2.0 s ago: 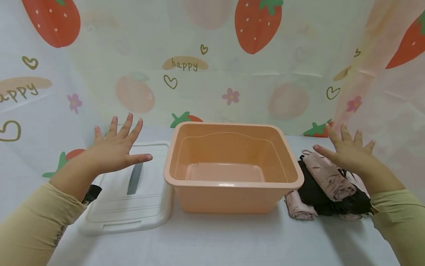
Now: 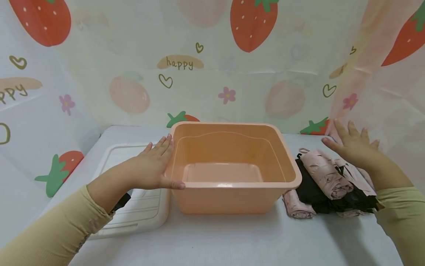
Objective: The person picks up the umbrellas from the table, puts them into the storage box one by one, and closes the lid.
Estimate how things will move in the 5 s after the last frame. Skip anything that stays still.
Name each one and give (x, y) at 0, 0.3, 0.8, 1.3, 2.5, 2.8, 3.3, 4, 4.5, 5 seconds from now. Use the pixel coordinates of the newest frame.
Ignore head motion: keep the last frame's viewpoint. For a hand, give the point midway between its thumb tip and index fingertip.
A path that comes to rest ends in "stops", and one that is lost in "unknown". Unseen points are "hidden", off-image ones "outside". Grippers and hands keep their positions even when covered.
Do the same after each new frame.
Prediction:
pink patterned folded umbrella: (327, 174) (327, 174) (327, 174) (327, 174) (325, 175) (325, 175) (323, 168) (318, 142) (305, 120) (258, 123)
right hand: (319, 129) (322, 131) (323, 139) (319, 151) (309, 166) (310, 165) (309, 160) (305, 135) (291, 113) (248, 117)

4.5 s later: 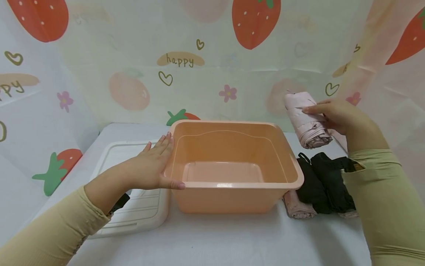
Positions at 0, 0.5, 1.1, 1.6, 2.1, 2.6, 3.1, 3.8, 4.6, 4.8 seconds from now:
pink patterned folded umbrella: (307, 120) (259, 122) (221, 140) (209, 149) (203, 154) (211, 172) stops
right hand: (294, 112) (250, 116) (215, 134) (204, 144) (195, 148) (195, 148) (195, 146) (205, 128) (254, 105) (269, 104)

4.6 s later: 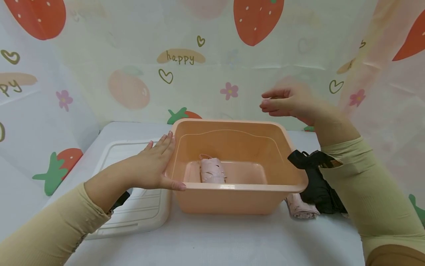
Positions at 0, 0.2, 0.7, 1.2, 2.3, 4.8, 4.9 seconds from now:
black umbrella in drawstring sleeve: (343, 183) (343, 183) (343, 183) (343, 183) (343, 183) (350, 142) (343, 133)
right hand: (256, 104) (272, 102) (308, 111) (332, 133) (330, 158) (328, 127) (322, 120)

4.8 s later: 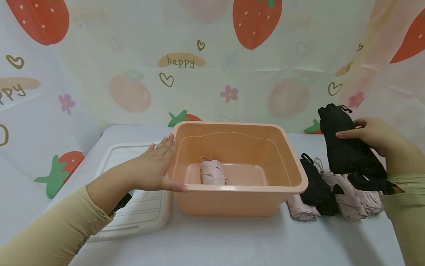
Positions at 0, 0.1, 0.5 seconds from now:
black umbrella in drawstring sleeve: (347, 143) (339, 134) hidden

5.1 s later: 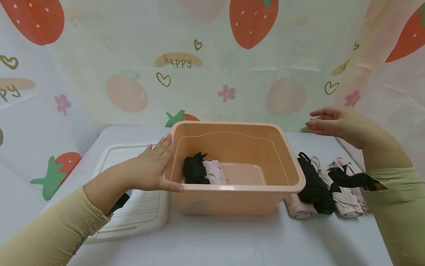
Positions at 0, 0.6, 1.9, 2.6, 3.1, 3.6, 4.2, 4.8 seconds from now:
black folded umbrella with wrist loop: (313, 184) (313, 184) (313, 184) (310, 184) (311, 184) (319, 160) (310, 123) (267, 129)
right hand: (300, 121) (316, 141) (304, 174) (298, 177) (297, 176) (310, 157) (301, 123) (262, 127)

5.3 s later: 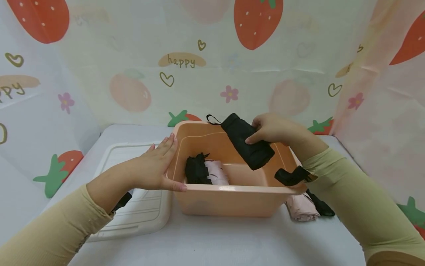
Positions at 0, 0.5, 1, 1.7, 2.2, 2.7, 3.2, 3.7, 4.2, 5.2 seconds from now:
black folded umbrella with wrist loop: (248, 141) (220, 149) (208, 154) (197, 170) stops
right hand: (243, 138) (218, 145) (205, 148) (210, 143) (219, 135) (237, 126) (267, 118) (300, 122) (330, 137) (355, 165)

